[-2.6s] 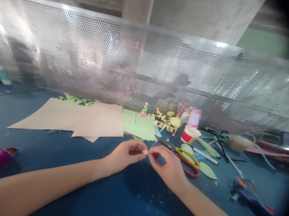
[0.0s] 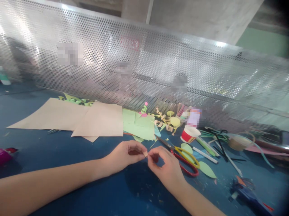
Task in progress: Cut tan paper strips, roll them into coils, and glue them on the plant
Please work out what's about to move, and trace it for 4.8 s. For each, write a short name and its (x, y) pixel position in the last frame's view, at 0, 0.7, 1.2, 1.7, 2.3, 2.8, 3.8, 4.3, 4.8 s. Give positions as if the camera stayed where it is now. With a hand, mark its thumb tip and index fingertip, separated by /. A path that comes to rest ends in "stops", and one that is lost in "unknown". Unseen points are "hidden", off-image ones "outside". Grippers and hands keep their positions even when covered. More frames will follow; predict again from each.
left hand: (145, 157)/(147, 154) (145, 155)/(148, 153) (147, 162)/(144, 154) (145, 156)/(145, 151) (144, 159)/(147, 157) (146, 159)/(148, 156) (146, 154)/(148, 149) (145, 156)/(149, 151) (145, 155)/(149, 148)

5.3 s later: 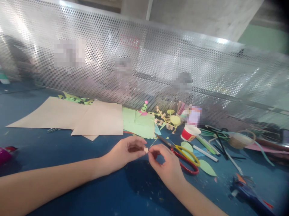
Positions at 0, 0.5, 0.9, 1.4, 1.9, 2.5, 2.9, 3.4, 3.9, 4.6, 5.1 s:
left hand: (144, 153)/(146, 146) (145, 150)/(146, 150) (144, 152)/(145, 153) (145, 152)/(145, 152) (144, 152)/(145, 152) (144, 151)/(145, 151) (145, 154)/(144, 149) (143, 152)/(146, 151) (143, 152)/(145, 153) (145, 154)/(146, 151) (145, 151)/(145, 147)

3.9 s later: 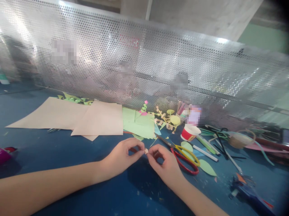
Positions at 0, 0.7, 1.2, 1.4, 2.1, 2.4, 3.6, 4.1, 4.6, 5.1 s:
small tan paper star: (146, 151) (146, 151) (145, 147) (146, 150) (146, 154) (145, 153) (142, 143) (143, 144) (142, 147) (141, 146)
left hand: (143, 152)/(145, 154) (144, 154)/(146, 152) (144, 151)/(145, 147) (146, 155)/(146, 150) (146, 157)/(147, 155) (146, 156)/(147, 154) (142, 143)/(146, 139) (144, 146)/(144, 143) (143, 151)/(141, 146) (141, 151)/(143, 147)
right hand: (149, 155)/(150, 157) (151, 155)/(150, 157) (152, 153)/(150, 151) (151, 153)/(150, 152) (151, 157)/(150, 159) (151, 156)/(148, 158) (153, 151)/(149, 150) (152, 151)/(149, 150) (159, 133)/(157, 130) (155, 115)/(157, 113)

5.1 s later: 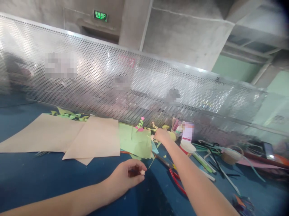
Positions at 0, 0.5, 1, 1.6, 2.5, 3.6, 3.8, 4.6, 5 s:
small tan paper star: (143, 172) (143, 173) (167, 160) (179, 164) (186, 175) (170, 163) stops
paper plant with round green base and tan spiral: (155, 139) (163, 140) (176, 182) (182, 188) (166, 178) stops
blue hot glue gun: (242, 208) (242, 208) (242, 208) (242, 208) outside (204, 181) (199, 182) (200, 185) (202, 185)
left hand: (144, 179)/(145, 173) (147, 179)/(146, 174) (169, 162)/(169, 161) (181, 166)/(182, 167) (187, 178)/(188, 177) (172, 165)/(173, 166) stops
right hand: (153, 134)/(155, 132) (158, 139)/(158, 140) (178, 178)/(172, 173) (183, 187)/(178, 183) outside (199, 187)/(198, 199) (196, 188)/(199, 207) (194, 189)/(200, 214) (195, 189)/(203, 215)

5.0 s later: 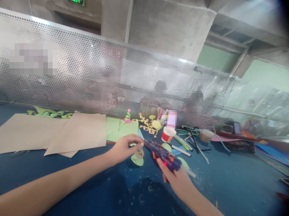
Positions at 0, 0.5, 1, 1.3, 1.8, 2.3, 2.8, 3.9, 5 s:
small tan paper star: (142, 144) (142, 144) (142, 145) (143, 146) (143, 147) (145, 149) stops
paper plant with round green base and tan spiral: (139, 154) (139, 154) (139, 154) (139, 154) (139, 154) (139, 154) (140, 159) (141, 162) (142, 160)
blue hot glue gun: (164, 155) (186, 160) (201, 163) (200, 166) (199, 175) stops
left hand: (143, 145)/(145, 145) (143, 145)/(145, 145) (142, 146)/(145, 146) (143, 147)/(145, 147) (143, 150)/(146, 148) (142, 149)/(145, 148) (143, 148)/(142, 146) (146, 152)/(146, 149) (146, 151)/(147, 149)

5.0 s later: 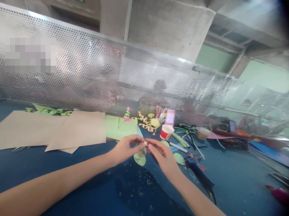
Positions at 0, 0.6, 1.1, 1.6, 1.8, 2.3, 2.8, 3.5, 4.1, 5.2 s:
small tan paper star: (145, 143) (146, 142) (147, 142) (149, 137) (147, 137) (142, 156) (145, 151) (154, 136) (154, 136) (157, 137)
paper plant with round green base and tan spiral: (142, 154) (142, 153) (142, 152) (143, 150) (143, 150) (143, 156) (143, 153) (150, 151) stops
left hand: (145, 146)/(146, 144) (142, 146)/(146, 142) (138, 140)/(144, 136) (135, 152)/(139, 149) (138, 156)/(140, 152) (140, 159)/(141, 156) (143, 159)/(141, 157) (144, 153)/(147, 153) (148, 160)/(150, 157) (148, 157)/(147, 155)
right hand: (149, 146)/(145, 141) (144, 152)/(146, 142) (147, 151)/(146, 143) (150, 148)/(148, 147) (148, 149)/(146, 149) (151, 148)/(152, 147) (143, 155)/(144, 152) (150, 147)/(146, 146) (149, 147)/(146, 148) (151, 145)/(147, 145)

